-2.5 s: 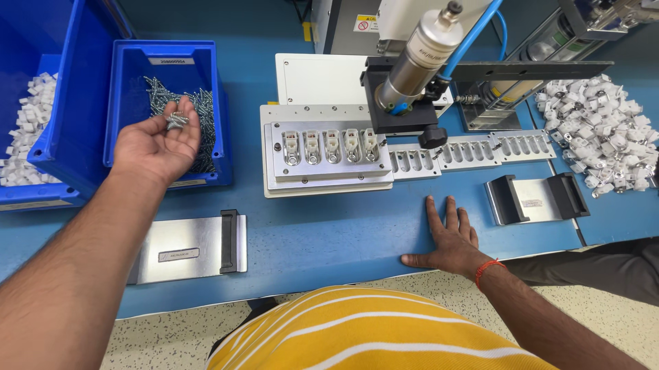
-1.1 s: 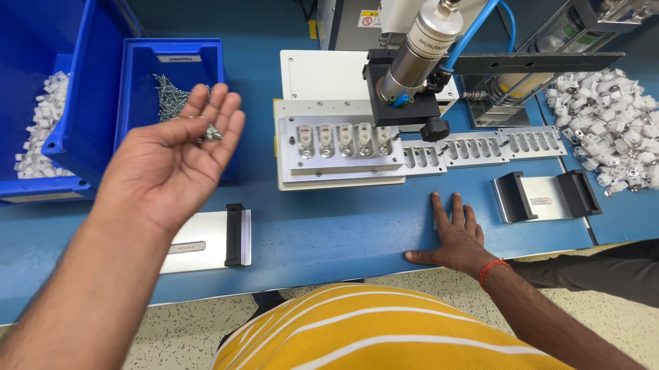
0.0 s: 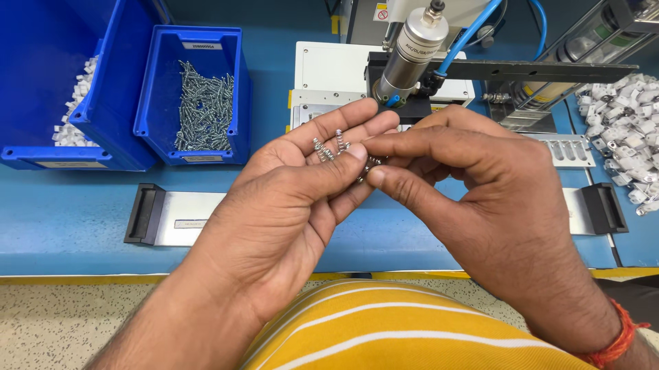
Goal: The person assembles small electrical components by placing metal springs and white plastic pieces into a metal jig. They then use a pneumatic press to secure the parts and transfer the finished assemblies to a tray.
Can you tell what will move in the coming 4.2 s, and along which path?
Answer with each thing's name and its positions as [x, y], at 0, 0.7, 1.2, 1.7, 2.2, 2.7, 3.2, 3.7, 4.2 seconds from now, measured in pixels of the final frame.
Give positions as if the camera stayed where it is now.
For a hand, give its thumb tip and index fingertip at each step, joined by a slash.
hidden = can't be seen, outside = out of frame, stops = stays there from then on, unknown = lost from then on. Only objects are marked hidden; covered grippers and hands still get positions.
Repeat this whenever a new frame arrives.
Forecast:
handful of metal springs: [332, 150] [296, 149] [214, 195] [209, 212] [300, 188] [349, 191] [332, 194] [345, 170] [373, 139]
left hand: [357, 145]/[374, 107] [328, 148]/[341, 108] [231, 182]/[240, 166] [210, 196]/[223, 177] [297, 159]/[314, 144] [348, 173]/[370, 158] [325, 184]/[336, 164] [336, 156]/[346, 145] [362, 119]/[374, 112]
right hand: [376, 179]/[373, 139] [351, 153]/[358, 130] [304, 178]/[320, 173] [242, 123]/[246, 106] [318, 180]/[312, 154] [469, 104]/[473, 94] [450, 128]/[449, 111] [469, 111]/[476, 97] [406, 139]/[418, 104]

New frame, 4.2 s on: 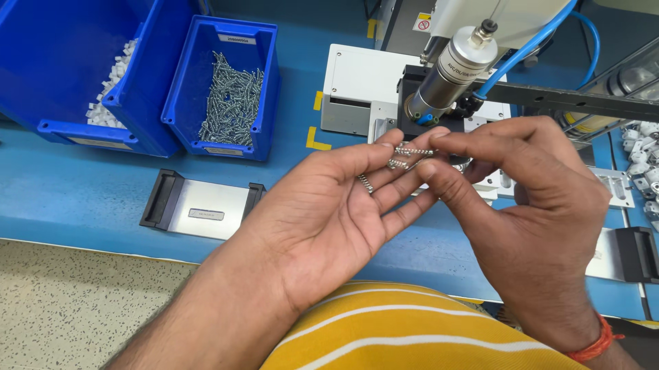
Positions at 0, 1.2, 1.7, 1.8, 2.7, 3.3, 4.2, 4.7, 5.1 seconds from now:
handful of metal springs: [395, 164] [359, 205] [311, 209] [300, 211] [277, 209] [288, 201] [302, 191] [307, 165] [302, 175]
small metal spring: [416, 152] [457, 147] [397, 133] [388, 133] hidden hidden hidden hidden hidden
left hand: [386, 143]/[399, 136] [381, 148]/[383, 193] [329, 157]/[344, 178] [316, 162]/[334, 178] [299, 168]/[315, 175] [338, 164]/[350, 174] [311, 174]/[323, 166] [308, 166]/[329, 165] [319, 174]/[338, 163]
right hand: [430, 169]/[448, 136] [462, 154]/[474, 142] [403, 135]/[404, 127] [395, 137]/[397, 127] [392, 141]/[397, 118] [381, 144]/[381, 121] [380, 126]/[381, 119] [372, 133]/[377, 123] [362, 129]/[362, 114]

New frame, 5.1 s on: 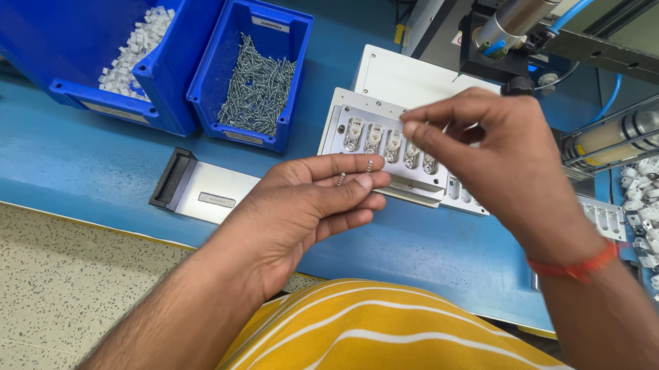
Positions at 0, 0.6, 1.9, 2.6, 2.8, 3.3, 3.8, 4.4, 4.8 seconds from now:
handful of metal springs: [344, 178] [347, 177] hidden hidden [305, 177] [281, 189] [273, 187] [268, 185] [266, 185]
small metal spring: hidden hidden [363, 157] [379, 132] [377, 111] [364, 116] [361, 121] stops
left hand: [366, 180]/[378, 170] [368, 170]/[380, 169] [353, 160]/[361, 168] [341, 141]/[360, 155] [308, 145]/[336, 153] [292, 164]/[306, 161] [283, 165]/[299, 158] [277, 157]/[296, 156] [276, 159]/[289, 155]
right hand: [408, 139]/[409, 123] [390, 181]/[390, 164] [379, 165]/[371, 139] [393, 141]/[389, 132] [387, 115]/[390, 107] [376, 118]/[383, 111] [370, 122]/[377, 114] [364, 129]/[370, 117] [364, 129]/[369, 116]

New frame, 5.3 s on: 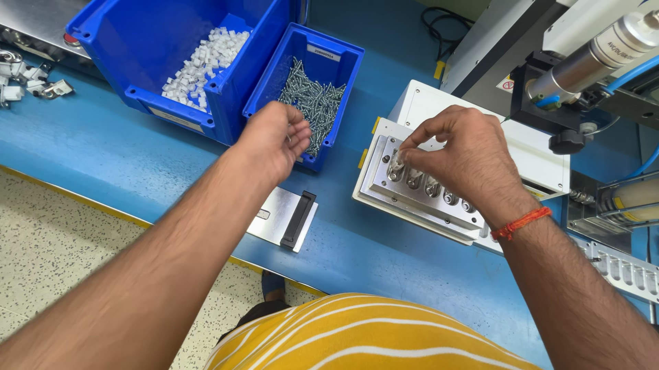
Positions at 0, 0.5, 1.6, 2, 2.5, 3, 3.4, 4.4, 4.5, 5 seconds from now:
handful of white plastic pieces: hidden hidden hidden hidden [158, 18] [390, 203] [398, 249] [358, 231] stops
small white plastic piece: hidden hidden hidden hidden hidden hidden [445, 226] [481, 183] [478, 183] [473, 183]
left hand: [299, 115]/[303, 115] [269, 76]/[270, 52] [242, 137]/[243, 106] [241, 51]/[253, 64] outside/[176, 7] [391, 177]/[410, 190] [429, 218]/[440, 218] [370, 204]/[380, 207] [368, 204]/[378, 208] [371, 209]/[380, 208]
right hand: [405, 163]/[409, 154] [404, 162]/[406, 153] [443, 230]/[446, 209] [446, 237]/[451, 218] [440, 244]/[439, 221] [430, 233]/[426, 192] [443, 248]/[448, 216] [493, 190]/[491, 184] [491, 190]/[488, 185] [481, 185]/[484, 185]

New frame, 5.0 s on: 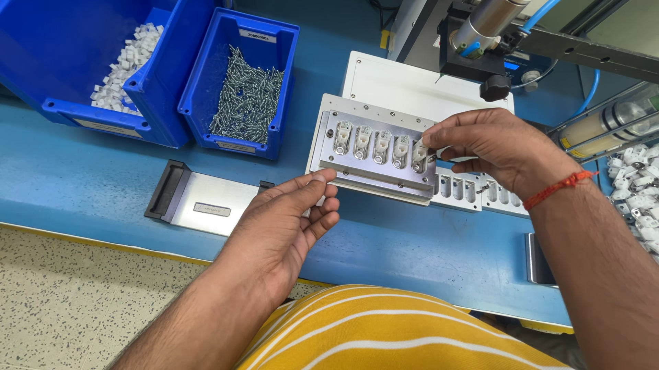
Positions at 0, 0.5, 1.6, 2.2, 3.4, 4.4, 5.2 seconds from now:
handful of white plastic pieces: [314, 205] [312, 205] [333, 198] [344, 194] [296, 211] [355, 163] [328, 201]
small white plastic piece: hidden hidden hidden [365, 189] [405, 142] [400, 147] [400, 147]
small white plastic piece: hidden hidden hidden hidden hidden [357, 163] [396, 131]
left hand: [321, 182]/[333, 180] [318, 182]/[329, 179] [330, 173]/[353, 169] [340, 170]/[365, 158] [312, 182]/[323, 175] [350, 161]/[360, 162] [345, 179]/[357, 170]
right hand: [429, 142]/[432, 142] [426, 145]/[437, 136] [371, 193]/[367, 164] [371, 196]/[372, 178] [412, 142]/[415, 139] [409, 146]/[419, 120] [405, 131]/[400, 127]

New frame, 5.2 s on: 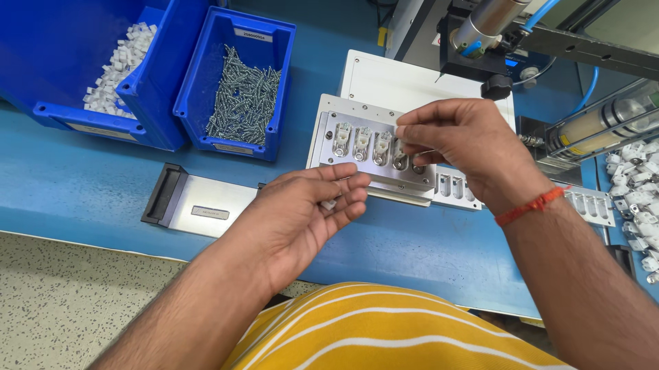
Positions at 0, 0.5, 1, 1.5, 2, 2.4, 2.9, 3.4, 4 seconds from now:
handful of white plastic pieces: [328, 205] [306, 203] [296, 201] [300, 196] [328, 173] [314, 181] [297, 192] hidden hidden
small white plastic piece: [396, 132] [387, 132] [384, 136] [383, 142] stops
small white plastic piece: hidden hidden hidden hidden [332, 170] [350, 164] [379, 126] [366, 128] [364, 134]
left hand: [346, 182]/[358, 172] [321, 181]/[336, 170] [319, 181]/[333, 165] [317, 178]/[333, 162] [327, 168]/[341, 145] [350, 159]/[361, 134] [315, 173]/[321, 160] [279, 171]/[300, 180] [277, 153]/[300, 168]
right hand: [405, 132]/[401, 127] [392, 133]/[395, 131] [390, 136]/[393, 133] [392, 138]/[419, 115] [386, 135]/[405, 121] [364, 161]/[372, 147] [391, 124]/[384, 120] [374, 126]/[375, 126] [370, 128]/[374, 126]

